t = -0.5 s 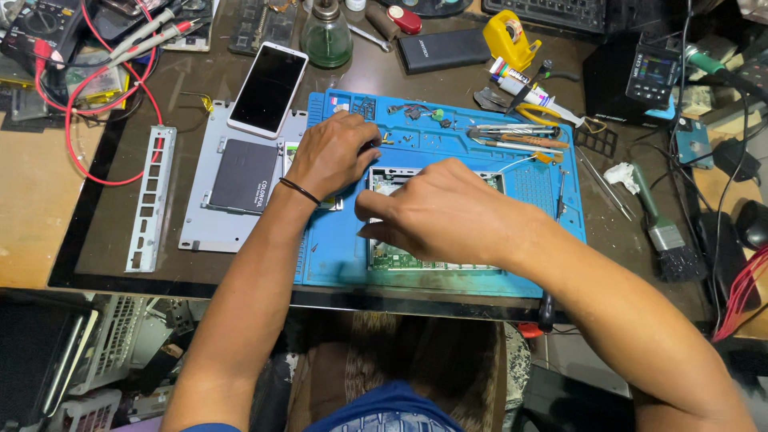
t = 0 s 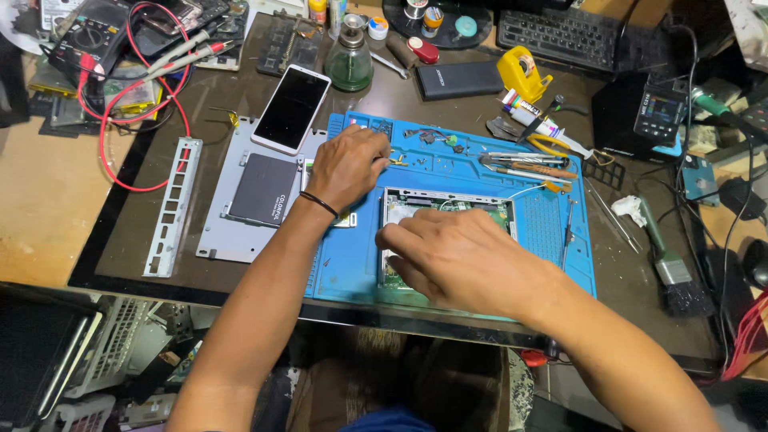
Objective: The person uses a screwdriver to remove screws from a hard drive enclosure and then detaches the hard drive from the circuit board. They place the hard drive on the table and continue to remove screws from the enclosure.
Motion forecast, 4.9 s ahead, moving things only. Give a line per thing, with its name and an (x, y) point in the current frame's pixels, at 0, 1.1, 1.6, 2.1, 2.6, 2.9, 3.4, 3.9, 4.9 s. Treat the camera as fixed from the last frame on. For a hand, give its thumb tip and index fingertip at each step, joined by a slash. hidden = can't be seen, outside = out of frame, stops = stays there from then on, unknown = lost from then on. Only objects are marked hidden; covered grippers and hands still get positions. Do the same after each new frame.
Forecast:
slim silver screwdriver: (380, 266) (399, 252) (459, 239) (565, 241) (556, 270) (567, 269) (535, 244) (526, 249) (529, 248)
antenna wire with orange tab: (523, 192) (523, 192) (523, 192) (523, 192) (523, 192) (523, 192) (523, 192) (512, 200) (498, 209)
left hand: (385, 163)/(383, 158) (395, 271)/(379, 259) (401, 256)/(390, 262) (397, 169)/(395, 170) (407, 210)/(374, 226) (403, 211)/(374, 221) (434, 221)/(435, 225) (435, 201)/(440, 217) (449, 236)/(458, 229)
right hand: (393, 259)/(400, 253) (414, 247)/(417, 242) (472, 231)/(461, 229) (588, 253)/(580, 243) (556, 287)/(572, 302) (566, 283)/(573, 288) (524, 260)/(528, 270) (519, 261)/(521, 269) (519, 261)/(519, 267)

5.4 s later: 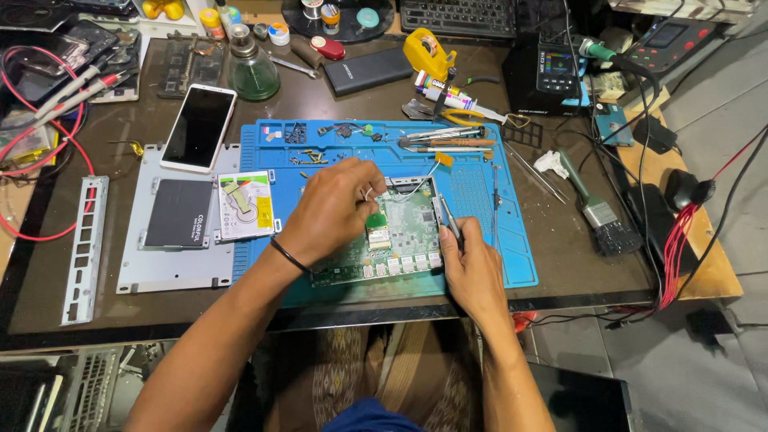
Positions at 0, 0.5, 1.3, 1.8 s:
slim silver screwdriver: (451, 221) (450, 168) (447, 150) (493, 145)
antenna wire with orange tab: (418, 188) (419, 184) (428, 176) (449, 167)
left hand: (369, 208)/(378, 196) (353, 203)/(368, 199) (399, 253)/(420, 242) (416, 216)/(425, 209)
right hand: (444, 233)/(449, 240) (460, 186)/(444, 171) (465, 166)/(462, 154) (504, 157)/(511, 151)

